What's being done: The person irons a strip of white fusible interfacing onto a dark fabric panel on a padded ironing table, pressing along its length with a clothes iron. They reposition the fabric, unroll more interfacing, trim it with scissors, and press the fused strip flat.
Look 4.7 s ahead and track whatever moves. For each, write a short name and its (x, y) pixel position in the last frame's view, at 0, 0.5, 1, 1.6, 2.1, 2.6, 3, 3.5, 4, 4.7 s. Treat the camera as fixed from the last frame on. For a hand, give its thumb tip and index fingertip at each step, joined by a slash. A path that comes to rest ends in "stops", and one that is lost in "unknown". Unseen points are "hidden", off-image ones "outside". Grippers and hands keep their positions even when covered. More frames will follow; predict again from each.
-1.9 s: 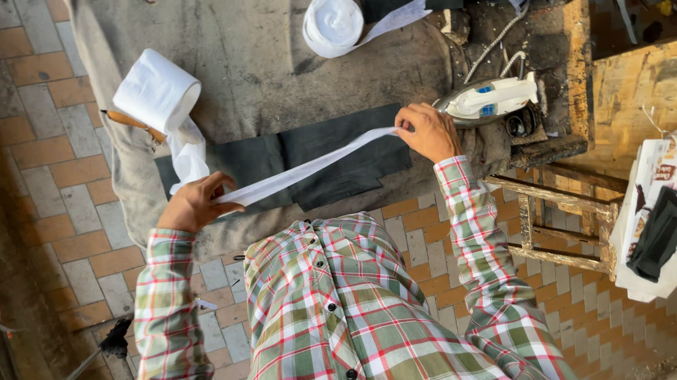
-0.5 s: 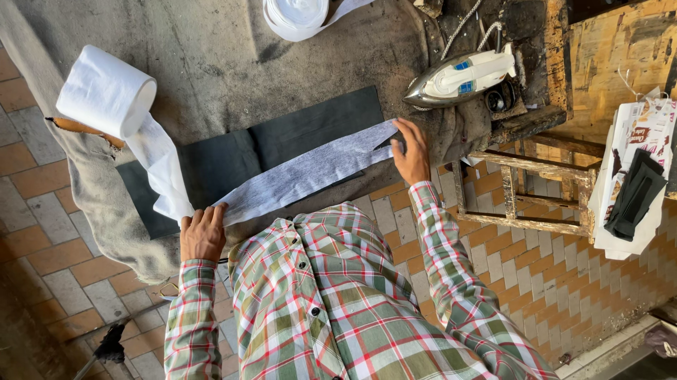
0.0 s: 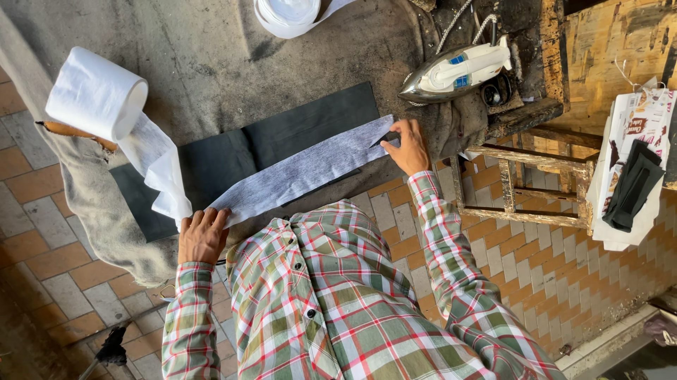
left hand: (226, 228)/(226, 212) (232, 226)/(229, 217) (229, 229)/(233, 220) (223, 232)/(225, 220) (221, 233)/(223, 221) (245, 235)/(227, 218) (242, 235)/(226, 217) (242, 234)/(226, 218) (236, 225)/(225, 217) (233, 230)/(220, 223)
right hand: (378, 142)/(392, 126) (385, 147)/(392, 147) (387, 152)/(397, 140) (382, 155)/(395, 141) (384, 153)/(399, 139) (379, 133)/(390, 126) (383, 136)/(391, 131) (385, 141)/(396, 126) (374, 142)/(380, 133) (355, 163)/(360, 154)

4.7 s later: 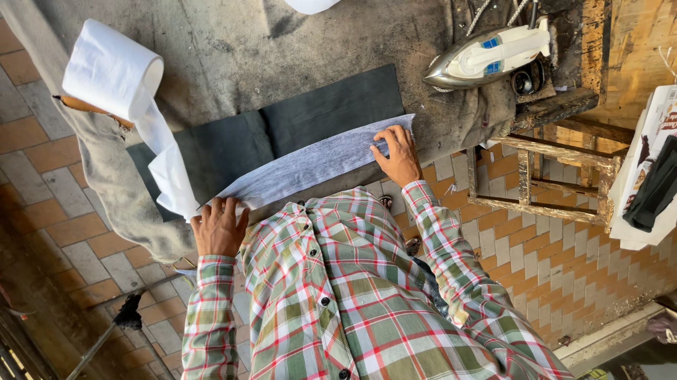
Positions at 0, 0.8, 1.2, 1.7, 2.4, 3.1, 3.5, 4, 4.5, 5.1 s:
white clothes iron: (488, 58) (488, 58) (490, 62) (437, 117) (392, 141) (397, 148) (393, 143) (375, 142) (350, 153) (350, 159)
white interfacing strip: (312, 167) (315, 165) (316, 164) (313, 165) (308, 167) (314, 179) (308, 173) (299, 166) (297, 176) (304, 185)
left hand: (247, 210)/(234, 203) (285, 201)/(276, 172) (283, 196)/(277, 172) (284, 189)/(280, 166) (258, 192)/(253, 179) (256, 205)/(250, 195) (254, 197)/(247, 188) (255, 185)/(248, 176) (255, 197)/(247, 187) (263, 212)/(255, 202)
right hand: (372, 148)/(378, 139) (393, 138)/(403, 127) (476, 86)/(506, 44) (443, 127)/(448, 108) (384, 170)/(389, 150) (391, 180)/(404, 167) (391, 169)/(398, 160) (369, 163)/(391, 141) (347, 181)/(364, 165) (349, 185)/(361, 176)

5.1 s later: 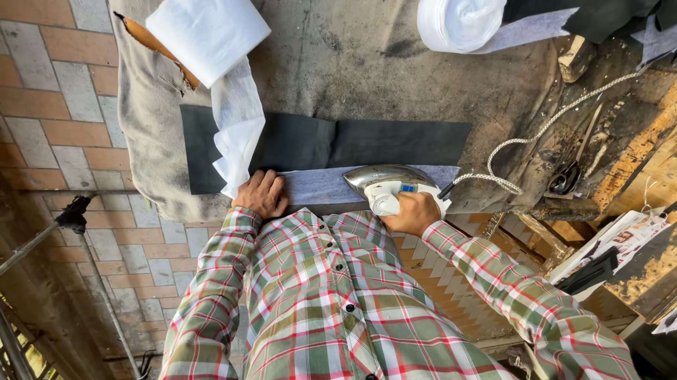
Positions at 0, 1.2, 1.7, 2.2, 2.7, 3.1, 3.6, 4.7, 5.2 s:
white clothes iron: (395, 190) (392, 176) (393, 176) (392, 179) (393, 178) (405, 182) (370, 169) (356, 187) (354, 187)
white interfacing strip: (333, 186) (329, 171) (329, 171) (328, 173) (329, 168) (336, 167) (313, 164) (301, 183) (293, 185)
left hand: (283, 195)/(279, 183) (209, 145)/(144, 126) (214, 148)/(197, 141) (232, 169)/(214, 167) (215, 163)/(203, 160) (214, 164)/(207, 151) (217, 166)/(208, 154) (218, 187)/(215, 176) (212, 188)/(210, 178)
right hand: (380, 210)/(394, 206) (378, 191)/(402, 180) (377, 193)/(398, 182) (375, 191)/(395, 183) (377, 192)/(398, 185) (396, 198)/(412, 183) (356, 188)/(384, 172) (338, 210)/(356, 204) (331, 212)/(350, 203)

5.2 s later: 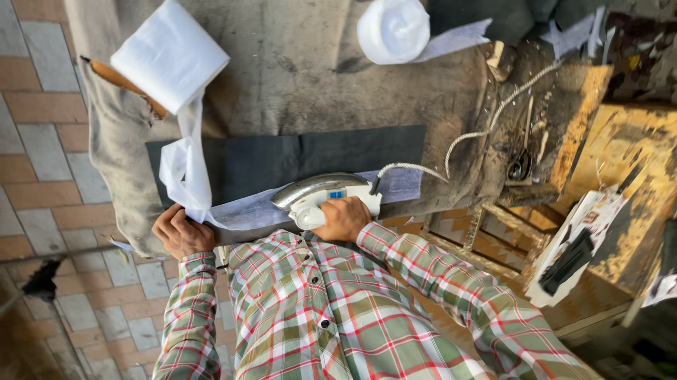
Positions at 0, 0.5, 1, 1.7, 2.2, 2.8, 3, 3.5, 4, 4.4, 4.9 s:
white clothes iron: (327, 199) (356, 195) (456, 154) (479, 135) (537, 70) (515, 72) stops
white interfacing strip: (269, 208) (287, 193) (314, 183) (311, 180) (311, 180) (311, 180) (311, 180) (321, 177) (328, 178) (323, 186) (330, 185)
black-handled tailor's scissors: (523, 151) (523, 151) (523, 151) (523, 151) (524, 148) (526, 145) (523, 148) (508, 189) (286, 254) (264, 267) (244, 277)
left hand: (187, 221)/(184, 209) (174, 210)/(172, 200) (164, 183)/(159, 183) (178, 181)/(162, 180) (179, 180)/(158, 179) (176, 170)/(156, 170) (162, 170)/(148, 163) (211, 149)/(176, 116) (163, 178)/(164, 167) (120, 186)/(108, 172) (180, 188)/(214, 174)
right hand: (309, 226)/(325, 215) (362, 219)/(377, 199) (446, 148)/(451, 144) (489, 109)/(480, 121) (569, 40)/(551, 30) (512, 152)/(526, 146) (497, 161)/(521, 148) (484, 181)/(487, 179) (289, 268)/(291, 265) (261, 285)/(271, 286) (262, 286)/(261, 292)

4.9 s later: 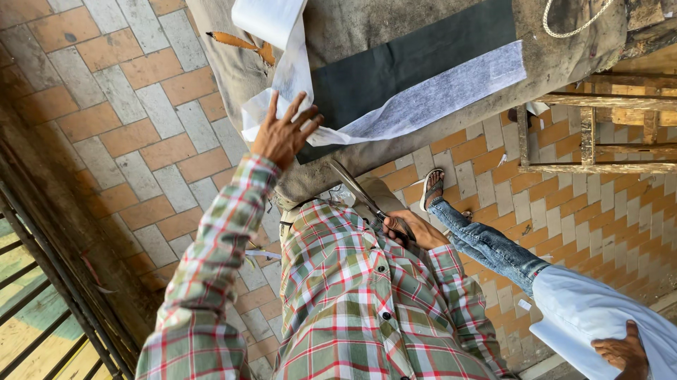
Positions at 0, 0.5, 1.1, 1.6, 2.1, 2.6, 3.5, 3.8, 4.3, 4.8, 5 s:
white interfacing strip: (421, 103) (417, 104) (418, 103) (421, 102) (415, 104) (399, 112) (379, 123) (381, 121) (382, 119) (377, 122) (376, 123)
black-handled tailor's scissors: (372, 206) (344, 194) (331, 191) (327, 192) (322, 194) (418, 162) outside hidden hidden hidden hidden
left hand: (295, 138)/(319, 114) (251, 117)/(255, 111) (251, 150)/(244, 145) (255, 177)/(251, 176) (243, 174)/(238, 175) (228, 176)/(236, 156) (282, 159)/(262, 161) (262, 163)/(241, 164) (269, 153)/(247, 156) stops
right hand: (388, 219)/(388, 229) (364, 215)/(363, 222) (346, 204)/(337, 220) (342, 203)/(336, 222) (330, 208)/(339, 228) (410, 182)/(418, 193) outside outside outside outside outside

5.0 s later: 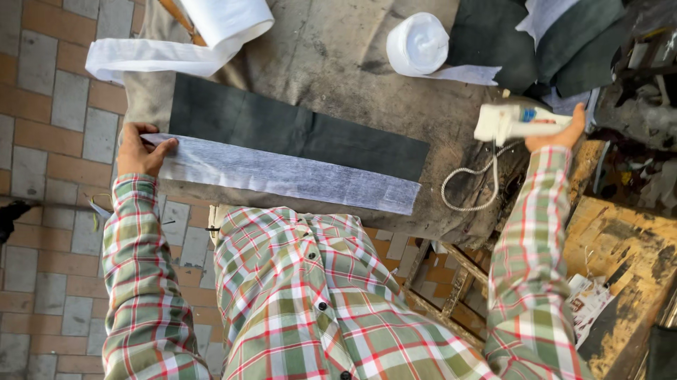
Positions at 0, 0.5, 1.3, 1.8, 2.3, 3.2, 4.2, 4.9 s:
white clothes iron: (520, 122) (359, 177) (240, 171) (248, 172) (238, 168) (212, 169) (198, 153) (214, 166)
white interfacing strip: (286, 175) (273, 170) (214, 160) (212, 167) (209, 168) (312, 178) (300, 176) (300, 176)
left hand: (178, 136)/(152, 125) (188, 135)/(165, 124) (188, 141)/(169, 128) (185, 151)/(172, 142) (182, 150)/(171, 140) (178, 131)/(163, 119) (213, 132)/(190, 115) (213, 153)/(195, 122)
right hand: (583, 83)/(563, 93) (364, 183)/(385, 173) (260, 193)/(285, 189) (270, 203)/(282, 204) (257, 201)/(271, 201) (233, 180)/(257, 170) (211, 192)/(225, 192) (211, 205)/(225, 209)

